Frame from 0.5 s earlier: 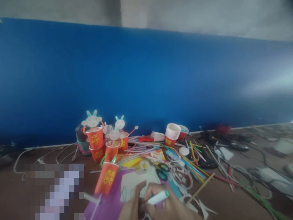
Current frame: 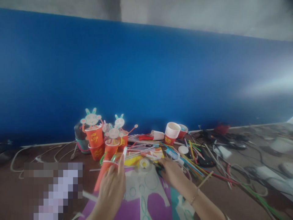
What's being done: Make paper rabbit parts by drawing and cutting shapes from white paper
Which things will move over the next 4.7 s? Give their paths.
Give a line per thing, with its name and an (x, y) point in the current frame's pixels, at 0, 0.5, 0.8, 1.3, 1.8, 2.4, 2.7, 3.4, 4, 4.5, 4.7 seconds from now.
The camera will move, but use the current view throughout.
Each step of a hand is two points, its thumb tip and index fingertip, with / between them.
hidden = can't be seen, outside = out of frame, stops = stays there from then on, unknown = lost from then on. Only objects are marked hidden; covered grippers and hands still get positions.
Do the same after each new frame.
white and teal marker pen: (124, 155) hidden hidden hidden hidden hidden hidden hidden (111, 174) stops
white paper with drawn teal shapes: (143, 185) (143, 185) (143, 185) (147, 185) (148, 176) (158, 147) (144, 143) (124, 139) (131, 146) stops
dark-handled scissors: (157, 165) (161, 169) (164, 172) (161, 174) (164, 165) (175, 141) (166, 140) (150, 158) (149, 152) stops
left hand: (117, 174)/(122, 156) (128, 181)/(132, 170) (140, 185)/(138, 169) (143, 184)/(139, 168) (143, 159)/(144, 160) (132, 142)/(123, 136) (139, 146)/(141, 154) (130, 144)/(135, 139) (138, 153)/(139, 151) (141, 153)/(143, 153) (140, 153)/(143, 153)

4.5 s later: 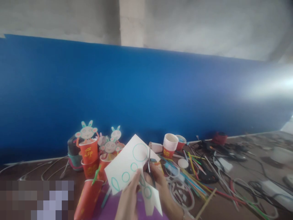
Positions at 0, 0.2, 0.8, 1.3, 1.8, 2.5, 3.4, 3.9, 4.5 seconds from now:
white paper with drawn teal shapes: (131, 166) (131, 165) (131, 166) (130, 165) (131, 165) (130, 164) (131, 163) (129, 161) (128, 160)
left hand: (139, 170)/(142, 170) (139, 170)/(141, 169) (139, 171)/(141, 170) (139, 171)/(141, 170) (139, 171)/(142, 169) (139, 168)/(142, 169) (139, 169)/(143, 170) (137, 167)/(138, 163) (136, 166)/(138, 164)
right hand: (142, 173)/(141, 174) (141, 174)/(142, 175) (142, 172)/(143, 176) (142, 171)/(143, 178) (143, 171)/(145, 180) (143, 171)/(145, 178) (142, 172)/(146, 176) stops

